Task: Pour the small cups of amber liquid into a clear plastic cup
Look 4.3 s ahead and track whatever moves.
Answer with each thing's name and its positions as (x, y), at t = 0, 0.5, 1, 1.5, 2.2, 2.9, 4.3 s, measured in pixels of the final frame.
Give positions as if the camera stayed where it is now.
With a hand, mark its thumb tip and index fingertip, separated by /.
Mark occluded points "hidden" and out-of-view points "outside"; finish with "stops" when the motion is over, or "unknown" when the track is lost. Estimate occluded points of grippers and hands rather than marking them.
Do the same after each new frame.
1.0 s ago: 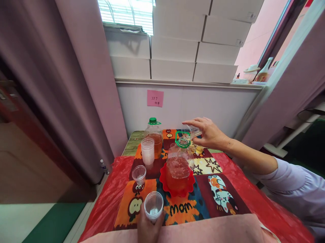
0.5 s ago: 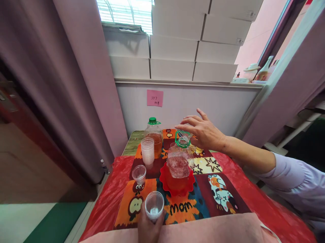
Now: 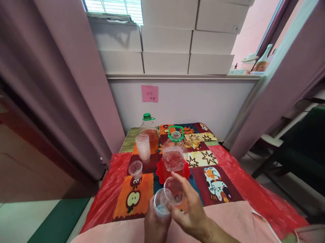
stack of clear plastic cups: (162, 204) (152, 197) (151, 196) stops
small clear plastic cup: (174, 191) (153, 195) (151, 194) stops
small clear plastic cup: (196, 141) (196, 141) (197, 138) (204, 133) (188, 129) (187, 126) (188, 134)
left hand: (171, 206)/(161, 194) (163, 198)/(151, 190) unknown
right hand: (169, 207)/(173, 176) (201, 171)/(198, 154) (195, 142)/(199, 136) (200, 133)/(204, 129) (187, 135)/(182, 121) (188, 132)/(178, 118) (184, 143)/(185, 119)

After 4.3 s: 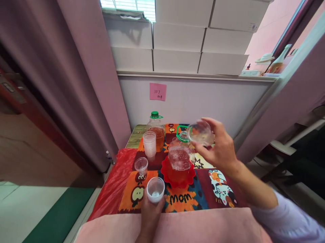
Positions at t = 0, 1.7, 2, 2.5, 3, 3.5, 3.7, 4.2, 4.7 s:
stack of clear plastic cups: (155, 190) hidden (155, 190) (155, 190) (156, 190) (156, 190) (156, 189) (157, 191) (168, 201)
small clear plastic cup: (200, 134) hidden (157, 186) (155, 187) (155, 188) (155, 187) (155, 187) (157, 190) hidden
small clear plastic cup: hidden (202, 139) (209, 125) (200, 129) (198, 127) (196, 125) (194, 127) (200, 137) (177, 193)
right hand: (194, 143)/(198, 119) (198, 139)/(202, 137) (204, 130)/(206, 121) (196, 135)/(194, 120) (198, 132)/(191, 118) (197, 131)/(188, 118) (197, 132)/(186, 119) (194, 145)/(198, 121) (173, 203)/(178, 175)

